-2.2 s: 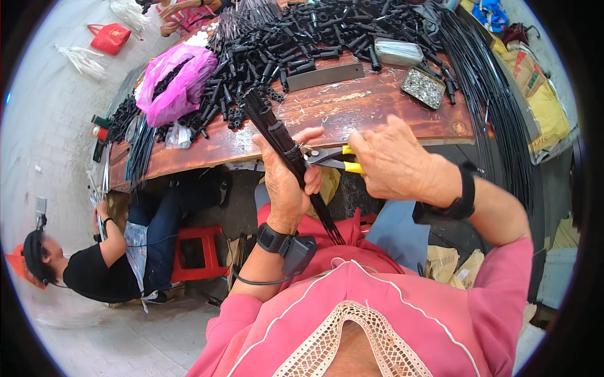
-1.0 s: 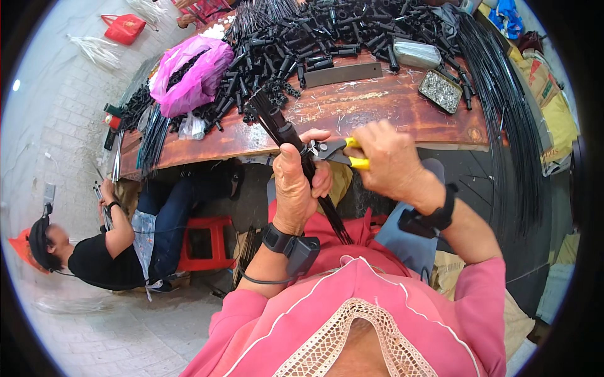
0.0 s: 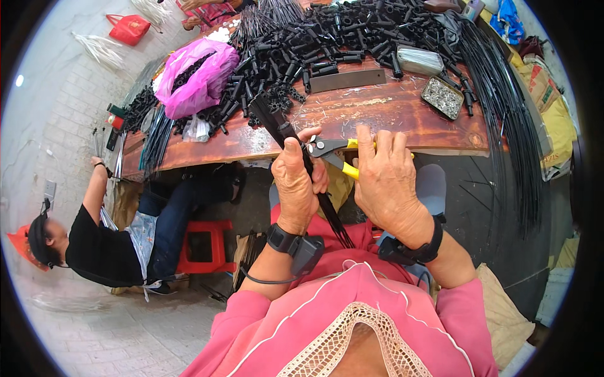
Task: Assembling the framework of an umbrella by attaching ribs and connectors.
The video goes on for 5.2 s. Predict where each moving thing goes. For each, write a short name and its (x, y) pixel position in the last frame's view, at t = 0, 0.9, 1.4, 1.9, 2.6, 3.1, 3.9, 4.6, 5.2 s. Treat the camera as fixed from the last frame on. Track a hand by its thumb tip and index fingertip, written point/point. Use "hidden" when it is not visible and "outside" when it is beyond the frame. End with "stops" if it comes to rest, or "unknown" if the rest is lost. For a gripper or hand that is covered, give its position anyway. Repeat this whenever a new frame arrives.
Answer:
black umbrella rib bundle with connector: (302, 158) (318, 173) (321, 174) (320, 174) (321, 166) (313, 163) (308, 157) (298, 149) (317, 142)
yellow-handled pliers: (347, 156) (381, 175) (379, 188) (379, 192) (384, 168) (368, 164) (354, 160) (456, 84) (429, 86)
left hand: (286, 138)/(320, 132) (343, 177)/(338, 139) (350, 199)/(346, 148) (351, 186)/(348, 145) (359, 180)/(355, 146) (272, 144)/(341, 139) (267, 140)/(326, 133) (266, 134)/(317, 125) (284, 125)/(336, 123)
right hand: (369, 168)/(365, 127) (420, 218)/(383, 209) (403, 229)/(383, 226) (393, 229)/(387, 220) (409, 183)/(415, 162) (389, 183)/(380, 155) (365, 162)/(371, 153) (455, 104)/(457, 97) (441, 98)/(442, 94)

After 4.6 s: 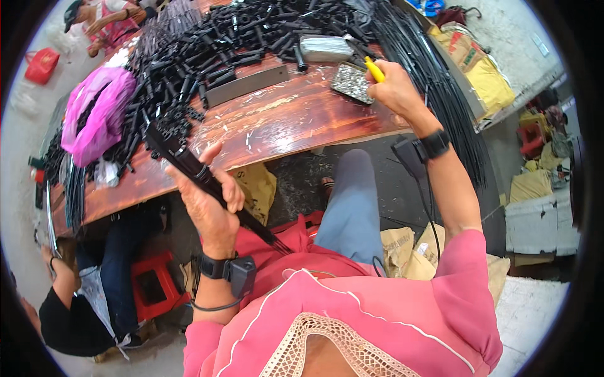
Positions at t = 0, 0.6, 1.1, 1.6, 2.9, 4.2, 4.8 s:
black umbrella rib bundle with connector: (205, 178) (222, 166) (224, 167) (224, 167) (231, 175) (217, 189) (217, 183)
yellow-handled pliers: (372, 66) (341, 72) (349, 65) (337, 67) (377, 64) (244, 133) (252, 136)
left hand: (167, 172)/(220, 145) (182, 158)/(240, 137) (186, 159)/(242, 139) (187, 158)/(244, 141) (190, 167)/(245, 145) (249, 186)/(238, 150) (170, 179)/(216, 139)
right hand: (372, 87)/(373, 79) (355, 82)/(356, 78) (357, 84)/(355, 72) (351, 76)/(347, 71) (365, 90)/(365, 82) (258, 176)/(237, 159) (228, 169)/(216, 160)

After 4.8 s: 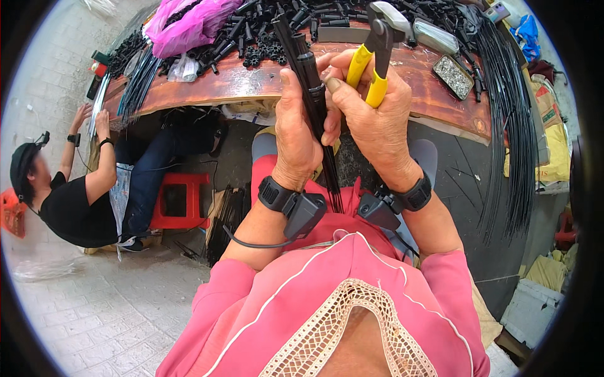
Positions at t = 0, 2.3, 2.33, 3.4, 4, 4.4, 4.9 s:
black umbrella rib bundle with connector: (315, 96) (290, 107) (290, 107) (292, 104) (286, 115) (275, 97) (199, 117)
yellow-handled pliers: (373, 62) (348, 103) (348, 103) (352, 103) (350, 108) (346, 80) (397, 78)
left hand: (273, 72)/(328, 60) (249, 84)/(324, 84) (249, 84)/(324, 84) (248, 80)/(329, 83) (239, 92)/(328, 93) (229, 80)/(300, 65) (182, 70)/(195, 62)
right hand: (337, 83)/(331, 69) (383, 122)/(364, 80) (384, 120)/(364, 78) (384, 111)/(379, 92) (388, 109)/(385, 96) (359, 94)/(371, 84) (350, 190)/(354, 189)

